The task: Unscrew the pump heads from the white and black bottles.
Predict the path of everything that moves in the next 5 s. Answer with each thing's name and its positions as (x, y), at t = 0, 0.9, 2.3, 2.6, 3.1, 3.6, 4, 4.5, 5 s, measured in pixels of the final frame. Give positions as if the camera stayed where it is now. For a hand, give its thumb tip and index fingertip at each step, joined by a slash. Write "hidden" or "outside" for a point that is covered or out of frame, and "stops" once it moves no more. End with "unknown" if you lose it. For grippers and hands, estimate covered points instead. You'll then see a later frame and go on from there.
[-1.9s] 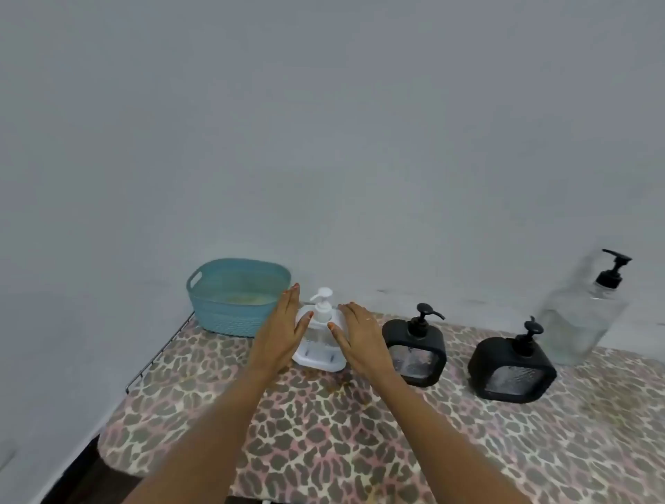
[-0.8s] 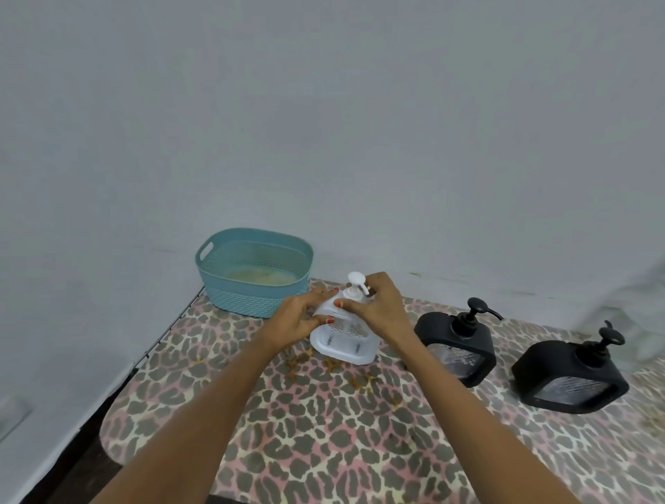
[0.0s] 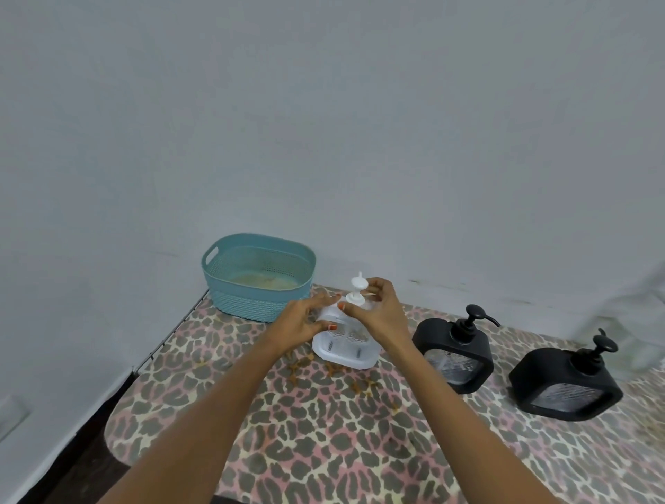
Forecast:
white pump head: (355, 296) (355, 296) (327, 411) (329, 416) (407, 482) stops
left hand: (334, 325)/(335, 295) (335, 327)/(335, 294) (325, 321)/(334, 291) (334, 327)/(335, 290) (403, 315)/(400, 294) (449, 351)/(441, 311) (444, 353)/(442, 319) stops
right hand: (342, 302)/(363, 282) (342, 302)/(359, 290) (327, 386)/(328, 395) (331, 385)/(338, 400) (412, 363)/(415, 375) (451, 328)/(470, 317) (446, 329)/(462, 318) (455, 336)/(450, 321) (449, 334)/(459, 323)

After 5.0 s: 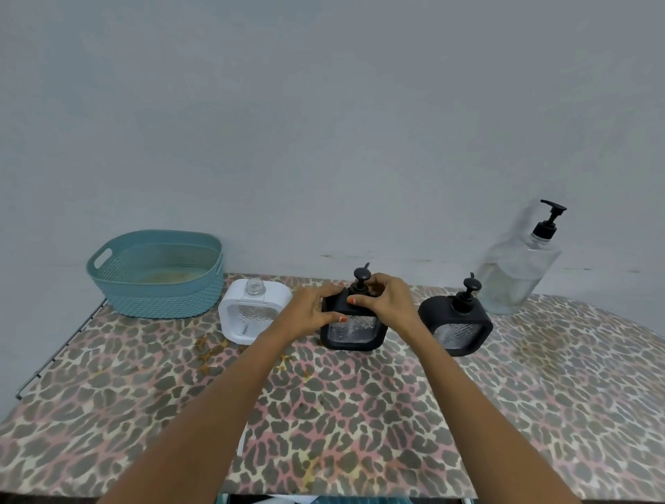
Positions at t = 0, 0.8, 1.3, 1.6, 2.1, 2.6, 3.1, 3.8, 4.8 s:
black pump head with short tube: (359, 287) (361, 288) (360, 289) (360, 289) (377, 257) (399, 275) (358, 383) (385, 419) (385, 419)
left hand: (344, 316)/(343, 286) (345, 317)/(344, 286) (345, 318)/(342, 286) (345, 319)/(342, 287) (345, 319)/(341, 286) (345, 318)/(343, 286) (344, 319)/(340, 285) (360, 283)/(346, 264) (446, 329)/(441, 298)
right hand: (347, 298)/(357, 286) (343, 294)/(363, 279) (348, 294)/(367, 282) (346, 299)/(365, 282) (364, 258)/(381, 249) (379, 270)/(397, 261) (344, 371)/(361, 378) (377, 348)/(392, 346) (449, 301)/(457, 296)

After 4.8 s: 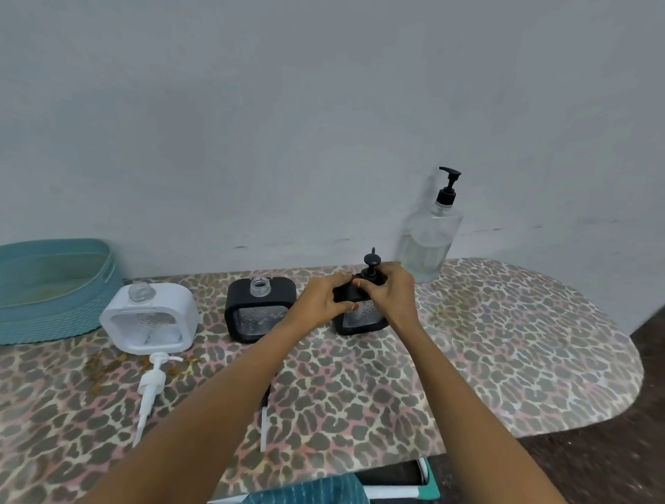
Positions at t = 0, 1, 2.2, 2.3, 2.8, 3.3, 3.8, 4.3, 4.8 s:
black pump head with short tube: (370, 273) (372, 273) (375, 256) (380, 248) (398, 247) (378, 354) (376, 357) stops
left hand: (355, 306)/(351, 276) (354, 306)/(349, 275) (355, 307)/(349, 274) (355, 307)/(349, 274) (353, 309)/(348, 276) (353, 309)/(347, 273) (358, 308)/(351, 273) (396, 240)/(390, 227) (438, 240)/(414, 219)
right hand: (356, 278)/(366, 272) (352, 280)/(370, 262) (368, 262)/(376, 246) (372, 254)/(382, 238) (388, 250)/(399, 236) (364, 358)/(385, 355) (362, 350)/(391, 346) (437, 267)/(448, 263) (429, 250)/(441, 230)

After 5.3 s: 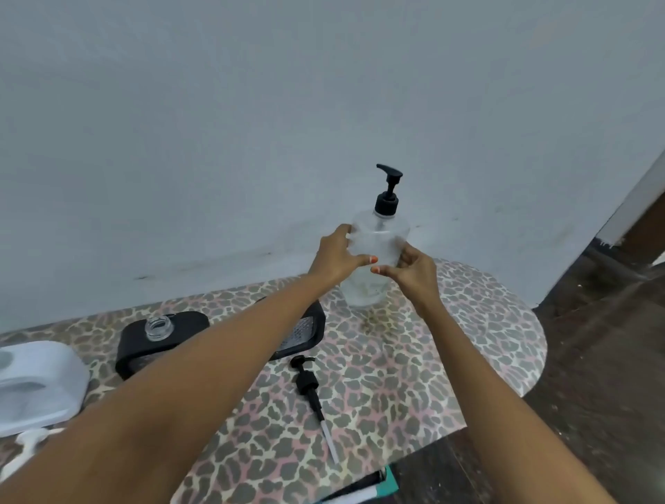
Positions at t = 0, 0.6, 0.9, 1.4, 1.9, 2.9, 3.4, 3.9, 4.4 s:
large clear bottle: (372, 261) (295, 364) (238, 410) (223, 423) stops
black pump head with long tube: (387, 203) (306, 277) (245, 326) (231, 337) (227, 331) stops
left hand: (377, 257)/(355, 230) (303, 355)/(276, 310) (245, 402)/(221, 349) (246, 399)/(219, 327) (249, 384)/(225, 321) stops
right hand: (372, 271)/(388, 245) (296, 366)/(320, 322) (240, 412)/(273, 370) (219, 355)/(257, 301) (213, 337)/(229, 328) (217, 341)/(225, 312) (223, 338)/(233, 303) stops

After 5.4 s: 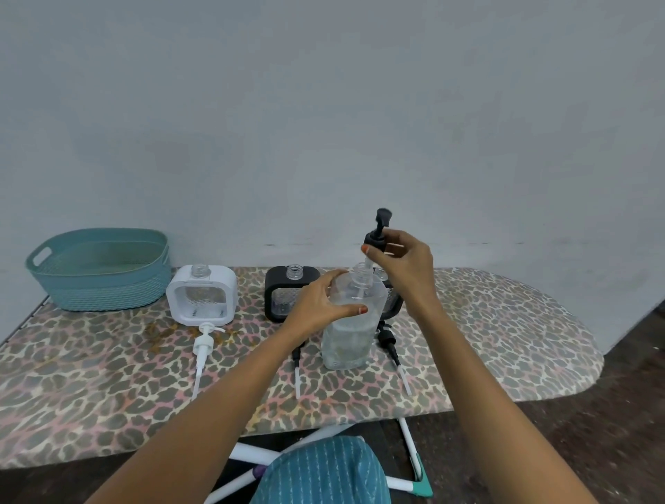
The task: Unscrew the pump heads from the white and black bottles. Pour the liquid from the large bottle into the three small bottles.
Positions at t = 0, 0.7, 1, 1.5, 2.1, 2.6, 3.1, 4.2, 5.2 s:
white square dispenser bottle: (203, 296) (203, 296) (203, 296) (203, 296) (203, 296) (203, 296) (203, 296) (203, 296) (201, 279)
black pump head with long tube: (375, 241) (494, 178) (520, 172) (541, 205) (521, 336) (506, 344) (483, 349) stops
left hand: (368, 308)/(348, 269) (369, 311)/(348, 271) (369, 311)/(349, 271) (370, 311)/(352, 271) (362, 312)/(348, 267) (364, 315)/(354, 273) (365, 312)/(346, 269) (294, 268)/(286, 248) (201, 279)/(177, 258)
right hand: (364, 245)/(374, 231) (475, 172)/(480, 172) (496, 167)/(502, 171) (522, 195)/(521, 200) (503, 324)/(508, 339) (489, 333)/(500, 351) (481, 305)/(483, 316) (343, 332)/(354, 292) (352, 342)/(357, 309)

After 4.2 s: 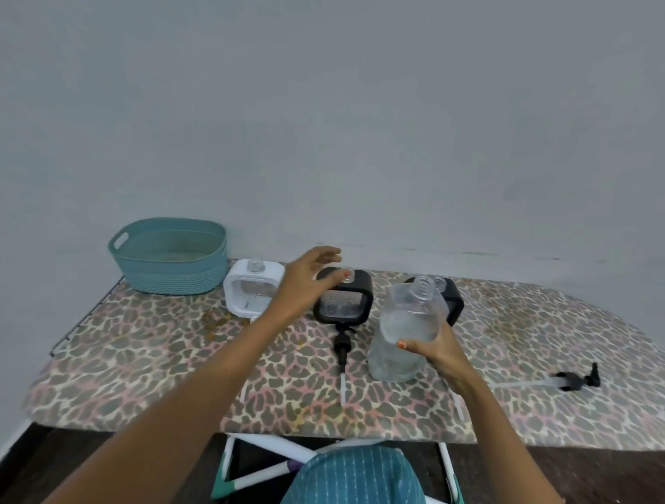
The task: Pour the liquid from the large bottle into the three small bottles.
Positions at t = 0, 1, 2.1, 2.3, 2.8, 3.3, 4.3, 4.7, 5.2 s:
white square dispenser bottle: (253, 289) (255, 274) (305, 352) (304, 354) stops
large clear bottle: (405, 331) (411, 330) (391, 311) (388, 309) (388, 305) (389, 304) (391, 301) (393, 300) (396, 297)
left hand: (349, 273)/(342, 251) (255, 274)/(234, 252) (309, 354)/(289, 315) (310, 357)/(292, 316) (308, 358)/(290, 321) (309, 359)/(292, 319) (312, 360)/(290, 327) stops
right hand: (394, 344)/(407, 302) (401, 354)/(408, 320) (379, 339)/(396, 286) (375, 336)/(391, 284) (367, 331)/(378, 284) (374, 328)/(379, 283) (379, 326)/(381, 284) (383, 325)/(383, 283) (388, 324)/(385, 280)

